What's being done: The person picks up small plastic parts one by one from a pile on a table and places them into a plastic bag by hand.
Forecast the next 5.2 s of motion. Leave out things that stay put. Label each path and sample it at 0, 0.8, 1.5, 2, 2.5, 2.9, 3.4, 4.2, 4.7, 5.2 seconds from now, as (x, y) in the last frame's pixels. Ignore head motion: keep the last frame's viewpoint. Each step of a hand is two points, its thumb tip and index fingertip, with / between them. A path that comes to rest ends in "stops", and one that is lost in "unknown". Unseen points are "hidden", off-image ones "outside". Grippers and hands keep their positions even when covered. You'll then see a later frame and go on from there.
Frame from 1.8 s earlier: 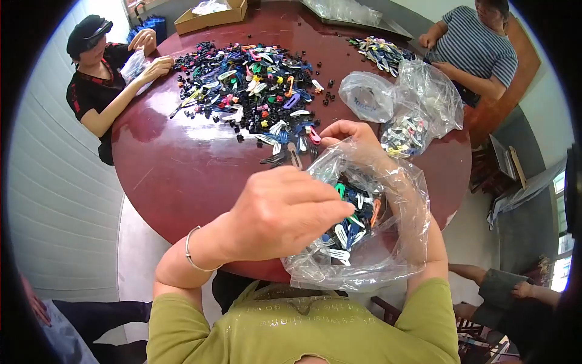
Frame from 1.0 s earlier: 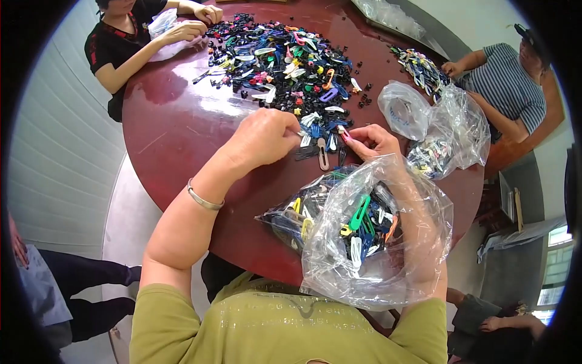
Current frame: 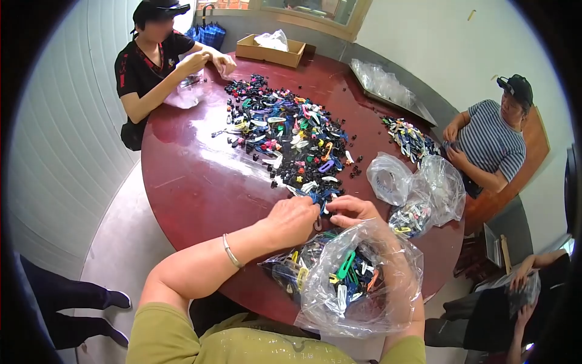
large clear plastic bag of hair clips: (347, 276) (347, 276) (348, 277) (361, 282) (343, 277) stops
pink hair clip: hidden hidden hidden (327, 207) (327, 207) (331, 203) (340, 203) (377, 184) (335, 305) (335, 305)
left hand: (311, 218)/(310, 216) (315, 214)/(312, 202) (327, 234)/(336, 222) (334, 271)/(327, 270) (349, 255)/(353, 246) (295, 186)/(294, 186) (295, 198)/(298, 190) (302, 193)/(303, 189) (308, 192)/(307, 187) (304, 197)/(305, 190)
right hand: (332, 221)/(329, 207) (324, 211)/(322, 200) (438, 200)/(442, 191) (415, 249)/(420, 246) (373, 207)/(372, 204) (338, 206)/(342, 204) (348, 207)/(351, 202) (388, 192)/(390, 184) (409, 213)/(410, 207) (334, 205)/(336, 198)

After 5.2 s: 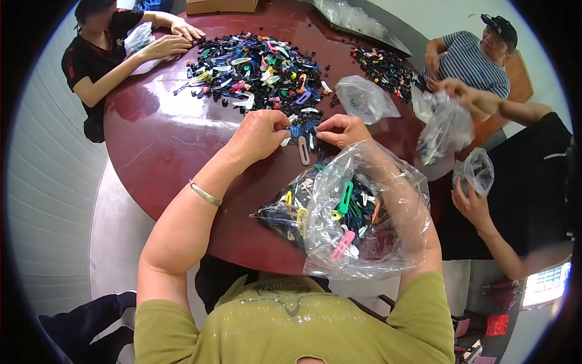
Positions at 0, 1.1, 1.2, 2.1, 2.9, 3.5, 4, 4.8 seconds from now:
taupe oblong hair clip: (304, 150) (304, 150) (304, 150) (304, 150) (304, 150) (305, 142) (298, 132) (292, 126)
white snap hair clip: (309, 110) (309, 110) (309, 110) (309, 110) (309, 110) (307, 110) (361, 105) (351, 234)
left hand: (286, 133)/(285, 125) (348, 218)/(360, 213) (349, 217)/(358, 212) (274, 122)/(277, 111) (290, 147)/(288, 134) (307, 154)/(293, 143) (288, 138)/(282, 136) (284, 132)/(278, 132)
right hand: (320, 137)/(320, 129) (381, 129)/(377, 129) (368, 129)/(366, 130) (311, 155)/(303, 135) (314, 125)/(315, 116) (314, 112)/(316, 110) (369, 111)/(367, 108) (321, 144)/(325, 135)

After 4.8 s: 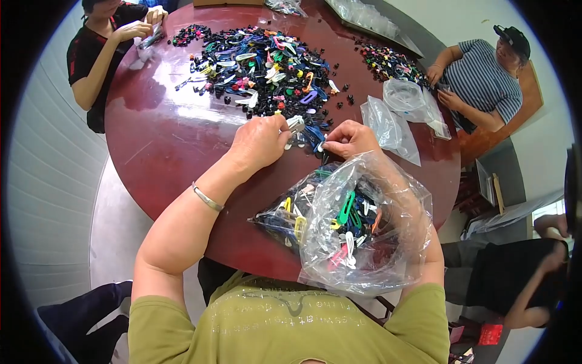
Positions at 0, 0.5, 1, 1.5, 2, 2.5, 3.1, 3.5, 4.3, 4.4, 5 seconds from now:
large clear plastic bag of hair clips: (348, 221) (348, 221) (348, 221) (348, 221) (348, 221) (353, 230) (445, 202) (444, 184) stops
small translucent plastic bag with rolled rim: (405, 98) (405, 98) (405, 98) (405, 98) (405, 98) (405, 98) (405, 98) (405, 98) (408, 105) (406, 104) (395, 65)
pink hair clip: (338, 257) (338, 257) (338, 257) (338, 257) (338, 257) (338, 257) (434, 216) (435, 211) (437, 203) (437, 203) hidden
taupe oblong hair clip: (296, 127) (292, 124) (289, 121) (282, 118) (275, 115) (285, 121) stops
left hand: (286, 134)/(281, 133) (286, 131)/(280, 129) (279, 118)/(274, 119) (283, 124)/(281, 120) (289, 115)/(285, 105) (313, 222)/(339, 177) (449, 178)/(453, 159) (441, 143)/(433, 122) (376, 149)/(396, 127) (370, 161)/(390, 134) (353, 107)/(334, 74)
right hand: (325, 148)/(330, 138) (340, 131)/(342, 130) (413, 180)/(417, 175) (334, 153)/(335, 137) (377, 149)/(373, 144) (404, 220)/(407, 190) (486, 171)/(481, 156) (464, 151)/(462, 151) (426, 115)/(428, 105) (416, 116)/(417, 108) (423, 71)/(419, 58)

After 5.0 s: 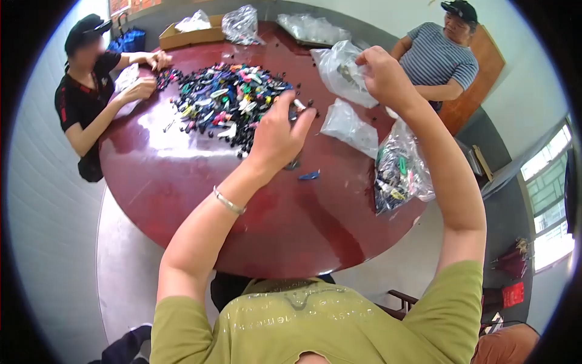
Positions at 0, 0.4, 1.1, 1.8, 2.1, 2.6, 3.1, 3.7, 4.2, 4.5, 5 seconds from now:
small translucent plastic bag with rolled rim: (346, 73) (285, 115) (285, 223) (321, 216) (325, 217) (290, 197) (299, 198) (303, 196) (313, 207) (316, 218) (310, 212)
blue snap hair clip: (309, 176) (309, 176) hidden hidden hidden hidden hidden hidden hidden hidden (297, 217)
left hand: (313, 118)/(293, 95) (244, 121)/(243, 100) (274, 224)/(262, 209) (304, 196)/(302, 197) (310, 194)/(310, 198) (281, 173)/(281, 175) (292, 184)/(291, 181) (293, 181)/(289, 181) (295, 194)/(293, 194) (298, 201)/(296, 200) (291, 185)/(288, 185)
right hand: (367, 73)/(361, 63) (333, 115)/(316, 109) (319, 218)/(305, 217) (302, 177)/(301, 168) (299, 148)/(299, 147) (308, 180)/(305, 176) (316, 200)/(315, 195) (316, 203)/(317, 199) (323, 143)/(324, 138) (300, 158)/(297, 150) (303, 153)/(305, 148)

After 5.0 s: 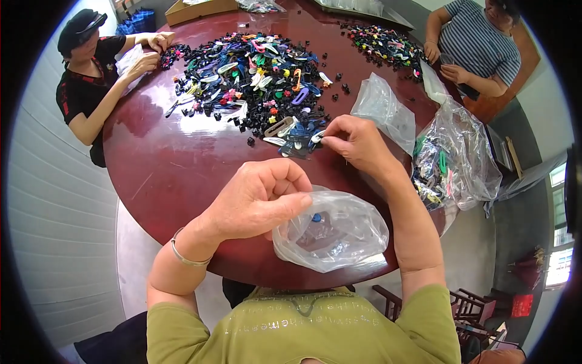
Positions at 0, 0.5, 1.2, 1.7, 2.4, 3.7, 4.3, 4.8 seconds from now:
small translucent plastic bag with rolled rim: (330, 229) (330, 217) (320, 205) (316, 177) (323, 192) (312, 214) (300, 222) (296, 231)
blue snap hair clip: (316, 218) (316, 214) (312, 195) (308, 180) hidden hidden hidden hidden
black snap hair clip: (317, 143) (313, 200) hidden hidden hidden hidden hidden hidden
left hand: (307, 198)/(304, 195) (302, 185)/(298, 182) (306, 202)/(302, 194) (289, 156)/(293, 183) (303, 181)/(291, 167) (294, 199)/(288, 181) (273, 182)/(267, 180) (278, 206)/(272, 199)
right hand: (328, 142)/(331, 136) (342, 182)/(342, 169) (348, 185)/(334, 162) (346, 166)/(342, 146) (338, 150)/(333, 165) (323, 191)/(317, 183) (329, 203)/(318, 181) (312, 211)/(300, 184)

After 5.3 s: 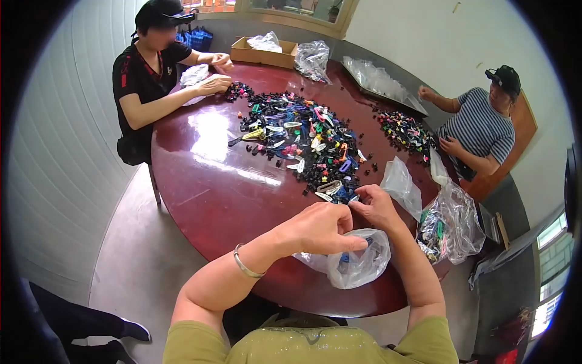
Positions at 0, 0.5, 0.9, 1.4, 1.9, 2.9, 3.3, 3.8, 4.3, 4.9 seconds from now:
black snap hair clip: hidden hidden hidden (365, 206) (365, 206) hidden hidden (360, 199) (381, 193) (346, 262)
left hand: (357, 246)/(341, 232) (352, 230)/(339, 225) (354, 239)/(341, 231) (351, 236)/(344, 237) (352, 234)/(345, 236) (353, 233)/(345, 234) (351, 234)/(344, 234) (350, 235)/(345, 234) (349, 227)/(345, 228) (353, 243)/(346, 240)
right hand: (351, 205)/(358, 192) (361, 201)/(360, 197) (361, 198)/(364, 193) (373, 198)/(373, 192) (381, 204)/(379, 198) (356, 204)/(357, 195) (344, 206)/(346, 201) (359, 190)/(360, 189) (384, 188)/(383, 184) (366, 199)/(369, 195)

